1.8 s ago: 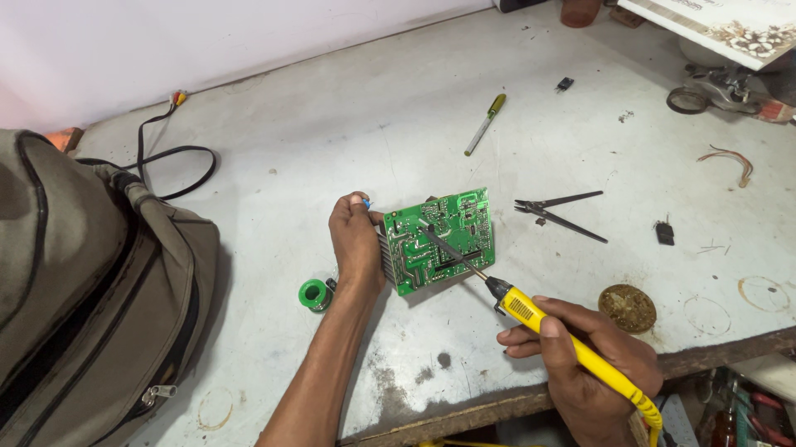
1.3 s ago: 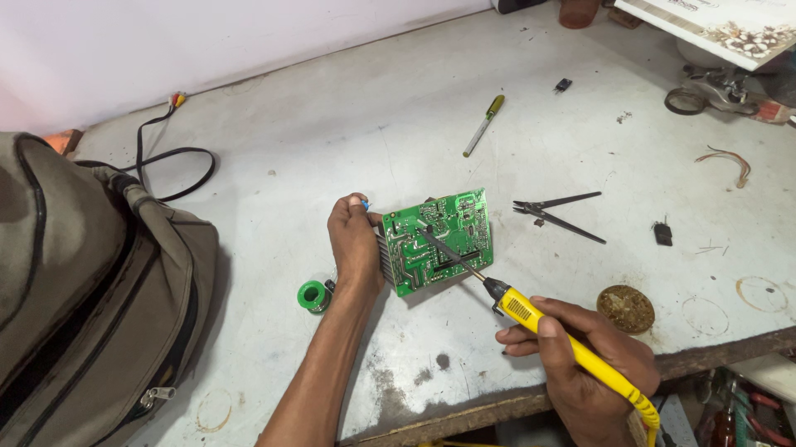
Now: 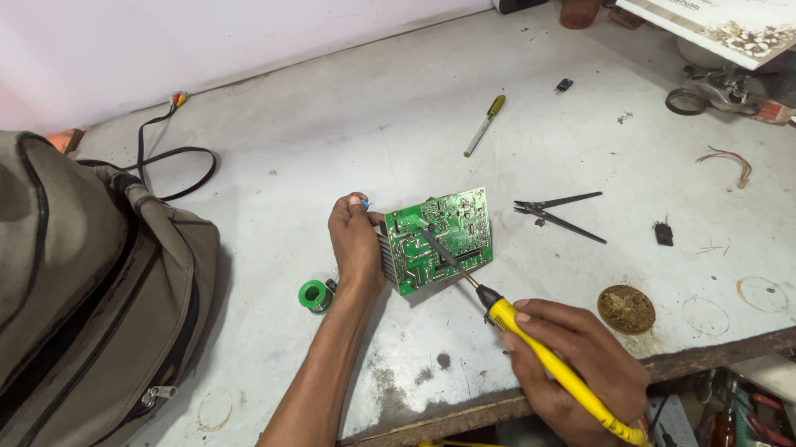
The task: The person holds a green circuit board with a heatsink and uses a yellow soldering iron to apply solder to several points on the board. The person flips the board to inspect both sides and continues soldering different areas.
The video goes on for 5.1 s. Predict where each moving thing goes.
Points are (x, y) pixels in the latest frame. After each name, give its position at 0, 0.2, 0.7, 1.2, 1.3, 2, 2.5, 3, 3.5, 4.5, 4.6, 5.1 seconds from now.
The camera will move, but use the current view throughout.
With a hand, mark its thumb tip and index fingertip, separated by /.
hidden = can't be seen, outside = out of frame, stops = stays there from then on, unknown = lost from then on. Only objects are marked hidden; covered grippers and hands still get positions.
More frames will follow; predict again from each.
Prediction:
green circuit board with heatsink: (438, 241) (438, 241) (437, 240) (428, 227) (430, 225) (450, 278) (453, 279) (454, 278) (457, 267) (453, 249) stops
yellow soldering iron: (517, 327) (527, 323) (529, 316) (538, 309) (543, 308) (579, 293) (572, 307) (569, 309) (585, 322) (589, 317) (587, 316) (574, 317)
small blue component: (364, 204) (365, 204) (364, 203) hidden hidden hidden (376, 216) stops
left hand: (355, 198)/(371, 198) (355, 197)/(370, 197) (355, 198)/(372, 198) (359, 204)/(362, 202) (353, 200)/(355, 199) (411, 225)/(423, 207) (422, 228)/(424, 216) (420, 225)/(426, 217) (408, 226)/(417, 208) (399, 222)/(405, 196) (400, 223)/(406, 196) (406, 225)/(412, 199)
right hand: (507, 332)/(522, 312) (526, 322)/(533, 305) (530, 314)/(536, 302) (540, 304)/(542, 294) (545, 303)/(546, 293) (597, 280)/(582, 281) (592, 291)/(579, 295) (588, 290)/(575, 295) (609, 305)/(594, 303) (616, 310)/(599, 311) (611, 309)/(595, 309) (594, 303)/(582, 300)

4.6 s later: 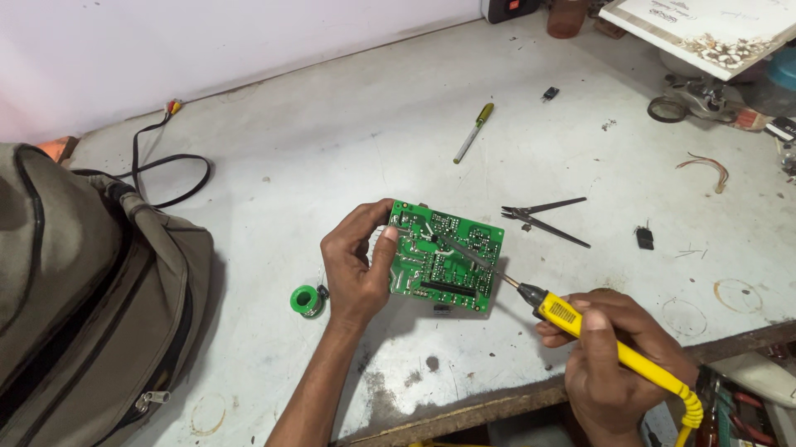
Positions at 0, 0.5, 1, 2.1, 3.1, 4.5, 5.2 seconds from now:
green circuit board with heatsink: (444, 256) (447, 258) (446, 258) (446, 254) (433, 243) stops
yellow soldering iron: (571, 319) (558, 319) (559, 316) (560, 327) (567, 317) (548, 317) (547, 315)
left hand: (391, 230)/(397, 204) (396, 232)/(402, 206) (395, 232)/(402, 207) (387, 230)/(392, 204) (379, 226)/(381, 199) (387, 230)/(390, 205) (387, 231)/(390, 205)
right hand: (593, 311)/(579, 311) (577, 306)/(565, 303) (581, 302)/(565, 301) (584, 318)/(574, 310) (588, 309)/(577, 303) (558, 308)/(557, 305) (563, 304)/(557, 302)

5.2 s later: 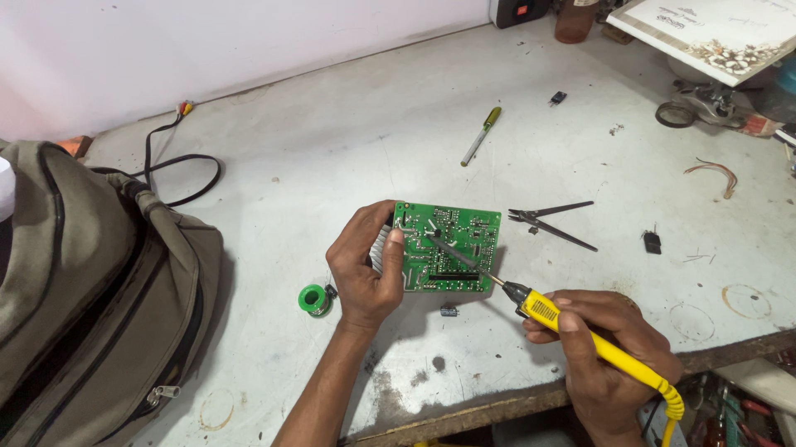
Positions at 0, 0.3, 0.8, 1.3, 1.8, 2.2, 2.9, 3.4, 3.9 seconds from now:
yellow soldering iron: (552, 317) (556, 314) (556, 315) (556, 316) (550, 318) (544, 322) (518, 338) (574, 322) (573, 324)
left hand: (395, 231)/(398, 206) (397, 231)/(400, 207) (397, 230)/(400, 206) (396, 230)/(400, 206) (396, 231)/(400, 206) (395, 231)/(400, 206) (395, 230)/(399, 206) (382, 219)/(377, 201) (397, 230)/(402, 205)
right hand: (568, 306)/(563, 303) (574, 303)/(567, 298) (573, 305)/(565, 300) (573, 307)/(567, 300) (566, 307)/(562, 304) (554, 315)/(557, 310) (516, 355)/(526, 345) (603, 315)/(601, 305) (594, 328)/(593, 317)

